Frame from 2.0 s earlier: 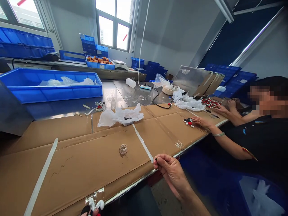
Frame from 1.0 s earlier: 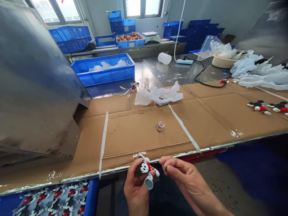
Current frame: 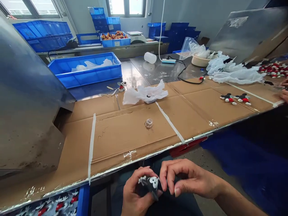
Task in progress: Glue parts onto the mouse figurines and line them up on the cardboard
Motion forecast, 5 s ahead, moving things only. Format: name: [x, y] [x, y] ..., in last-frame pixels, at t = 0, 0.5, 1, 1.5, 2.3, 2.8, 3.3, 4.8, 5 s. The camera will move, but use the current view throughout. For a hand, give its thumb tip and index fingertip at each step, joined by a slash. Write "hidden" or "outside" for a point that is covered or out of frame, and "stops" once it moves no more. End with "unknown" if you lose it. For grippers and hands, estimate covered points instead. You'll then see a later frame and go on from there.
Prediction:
Mickey Mouse figurine with megaphone: [151, 184] [144, 169] [132, 158] [131, 158] [132, 158] [132, 157] [139, 169] [150, 184] [150, 185]
tiny black nose piece: hidden [164, 149] [155, 126] [148, 121] [148, 122] [152, 123] [152, 123] [150, 174] [151, 174]
left hand: [161, 193]/[151, 171] [147, 171]/[143, 166] [135, 157]/[130, 153] [134, 158]/[131, 154] [134, 158]/[131, 155] [135, 158]/[131, 154] [142, 169]/[138, 165] [154, 185]/[151, 180] [154, 185]/[151, 180]
right hand: [173, 193]/[174, 198] [164, 147]/[165, 153] [156, 124]/[156, 127] [148, 118]/[149, 121] [147, 119]/[149, 122] [151, 120]/[152, 123] [152, 123]/[153, 125] [153, 169]/[152, 176] [154, 169]/[152, 178]

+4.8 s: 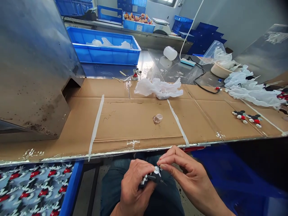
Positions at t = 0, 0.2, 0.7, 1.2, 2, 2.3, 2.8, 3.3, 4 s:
Mickey Mouse figurine with megaphone: [153, 175] [154, 176] [153, 176] [154, 179] [156, 180] [155, 182] [155, 182] [153, 182] [152, 181]
left hand: [156, 177]/[157, 172] [157, 177]/[158, 172] [158, 176]/[158, 171] [159, 180]/[160, 175] [161, 183]/[161, 177] [164, 186]/[162, 179] [160, 186]/[158, 178] [159, 188]/[157, 178] [159, 185]/[154, 178]
right hand: [161, 162]/[160, 169] [162, 163]/[159, 170] [161, 162]/[157, 169] [161, 166]/[159, 175] [161, 165]/[159, 174] [162, 167]/[161, 178] [165, 161]/[153, 166] [159, 168]/[159, 177] [161, 163]/[156, 170]

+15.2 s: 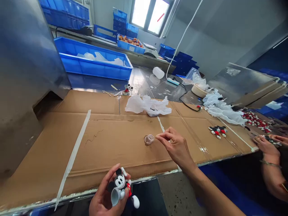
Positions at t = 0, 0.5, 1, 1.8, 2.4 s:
Mickey Mouse figurine with megaphone: hidden [122, 188] [122, 187] [138, 215] outside
tiny black nose piece: [155, 137] [150, 137] [156, 138] [142, 207] [142, 207]
right hand: [158, 134]/[156, 139] [152, 133]/[151, 138] [157, 134]/[157, 140] [146, 204]/outside [146, 203]/outside

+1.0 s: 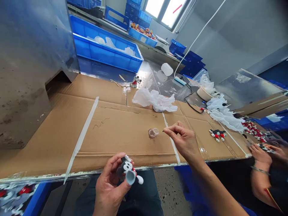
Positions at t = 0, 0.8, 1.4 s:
Mickey Mouse figurine with megaphone: [129, 170] [145, 195] [146, 199]
tiny black nose piece: [163, 131] [151, 189] [150, 189]
left hand: [136, 172]/[125, 155] [136, 195]/[145, 184] [137, 195]/[145, 181]
right hand: [165, 128]/[164, 133] [154, 187]/[152, 200] [154, 186]/[152, 199]

